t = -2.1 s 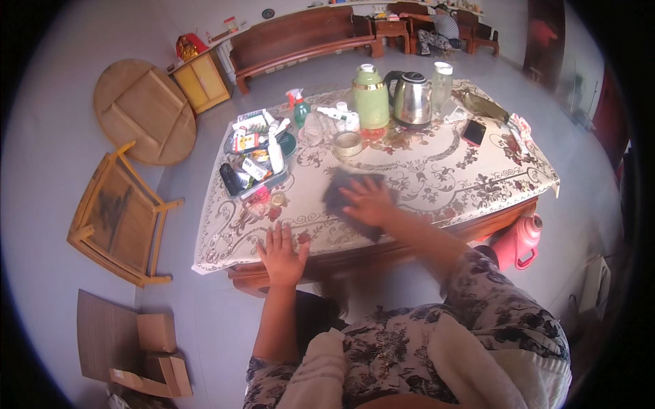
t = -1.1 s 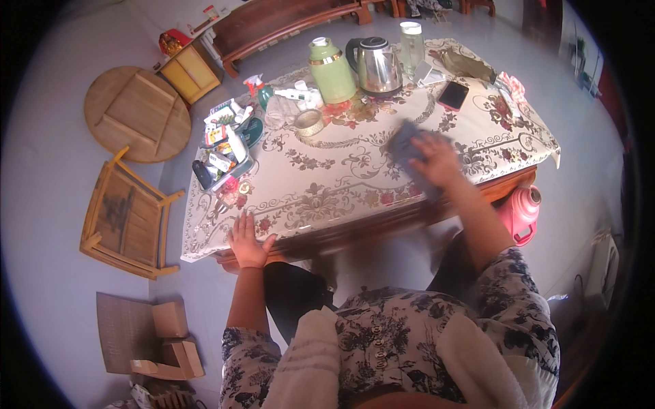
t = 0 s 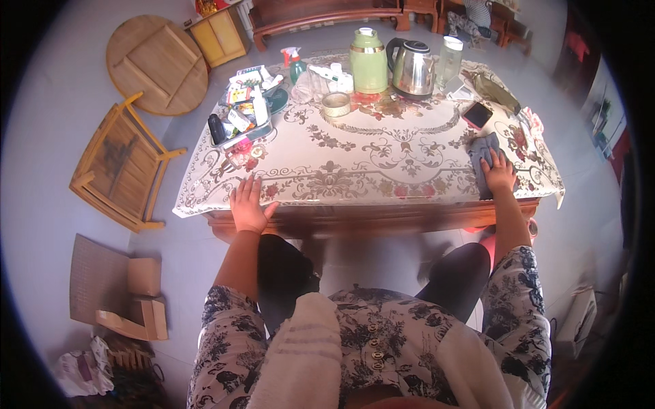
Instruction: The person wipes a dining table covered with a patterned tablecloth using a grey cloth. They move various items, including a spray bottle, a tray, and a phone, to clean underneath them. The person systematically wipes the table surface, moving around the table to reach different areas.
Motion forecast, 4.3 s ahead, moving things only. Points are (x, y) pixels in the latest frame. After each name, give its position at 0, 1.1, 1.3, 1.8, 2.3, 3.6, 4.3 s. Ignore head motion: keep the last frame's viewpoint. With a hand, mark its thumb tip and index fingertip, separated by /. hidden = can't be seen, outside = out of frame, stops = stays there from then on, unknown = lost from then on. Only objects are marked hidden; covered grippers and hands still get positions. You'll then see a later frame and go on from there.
grey cloth: (484, 162) (481, 158) (481, 159) (483, 159) (483, 160) (422, 130) (452, 149)
left hand: (277, 203)/(258, 178) (271, 204)/(255, 180) (272, 203)/(256, 179) (273, 204)/(255, 180) (284, 178)/(272, 165) (373, 210)/(375, 174) (360, 204)/(361, 173)
right hand: (482, 162)/(492, 148) (477, 162)/(488, 149) (479, 162)/(489, 150) (479, 163)/(489, 151) (482, 165)/(491, 153) (424, 135)/(428, 120) (448, 153)/(459, 138)

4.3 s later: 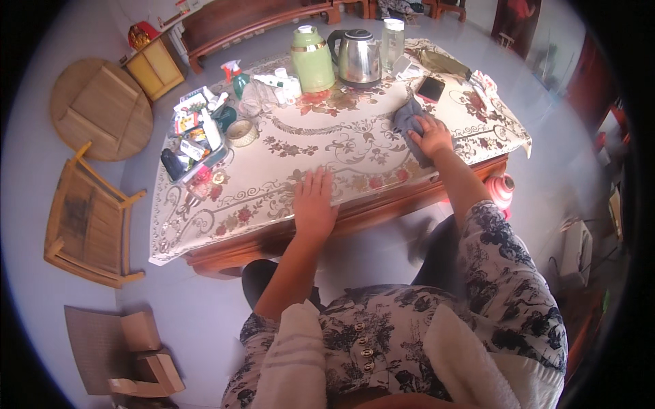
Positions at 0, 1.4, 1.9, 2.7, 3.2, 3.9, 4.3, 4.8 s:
left hand: (335, 204)/(329, 173) (324, 214)/(324, 191) stops

